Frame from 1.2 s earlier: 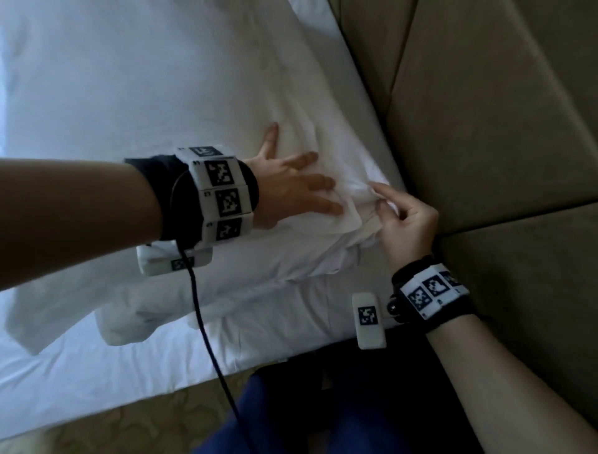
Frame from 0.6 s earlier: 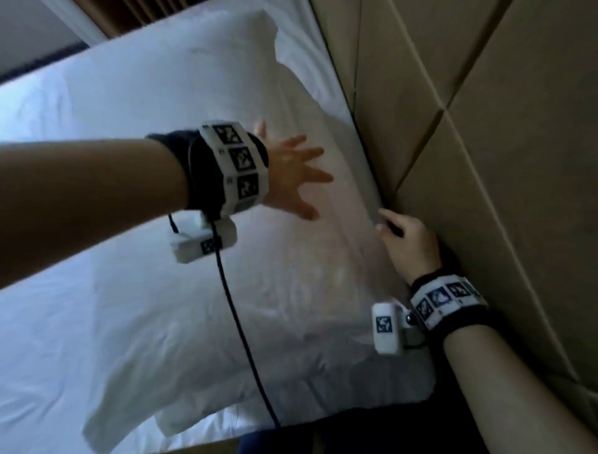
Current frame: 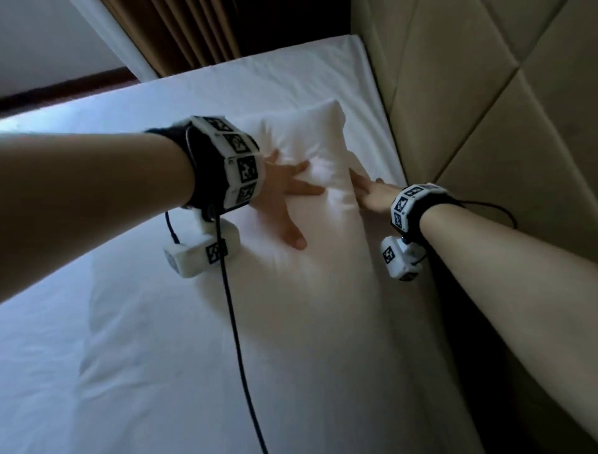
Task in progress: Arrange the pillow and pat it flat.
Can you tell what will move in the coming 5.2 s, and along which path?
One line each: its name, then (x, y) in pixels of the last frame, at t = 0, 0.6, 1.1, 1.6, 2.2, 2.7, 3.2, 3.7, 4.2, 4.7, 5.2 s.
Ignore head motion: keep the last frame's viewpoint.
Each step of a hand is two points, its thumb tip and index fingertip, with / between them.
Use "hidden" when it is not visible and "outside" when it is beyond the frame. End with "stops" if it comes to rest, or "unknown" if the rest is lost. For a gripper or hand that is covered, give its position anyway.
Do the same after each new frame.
white pillow with pointed corners: (229, 300) (226, 302) (260, 306) (301, 323) (301, 323) (301, 323) (301, 323) (301, 323) (306, 318) (300, 342) (297, 361)
white pillow with rounded corners: (392, 300) (379, 273) (430, 309) (460, 337) (460, 337) outside outside outside outside outside (214, 302)
left hand: (307, 245)/(323, 185) (298, 242)/(317, 195) (341, 255)/(373, 186) (397, 281)/(414, 235) outside outside outside outside outside/(204, 364) outside/(197, 427) outside/(207, 424)
right hand: (342, 185)/(347, 164) (347, 194)/(338, 189) (406, 180)/(406, 177) (449, 265)/(442, 264) outside outside outside outside (447, 439)/(484, 417) outside outside

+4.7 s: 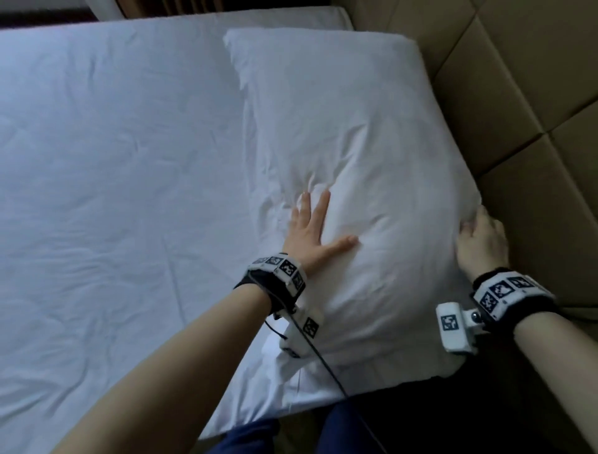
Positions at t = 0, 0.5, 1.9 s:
white pillow with pointed corners: (355, 183) (367, 175) (316, 219)
white pillow with rounded corners: (260, 187) (252, 197) (290, 202)
left hand: (356, 239)/(329, 191) (289, 271)/(287, 250) (248, 186)/(270, 159)
right hand: (464, 223)/(472, 210) (304, 269)/(317, 234) (245, 258)/(257, 230)

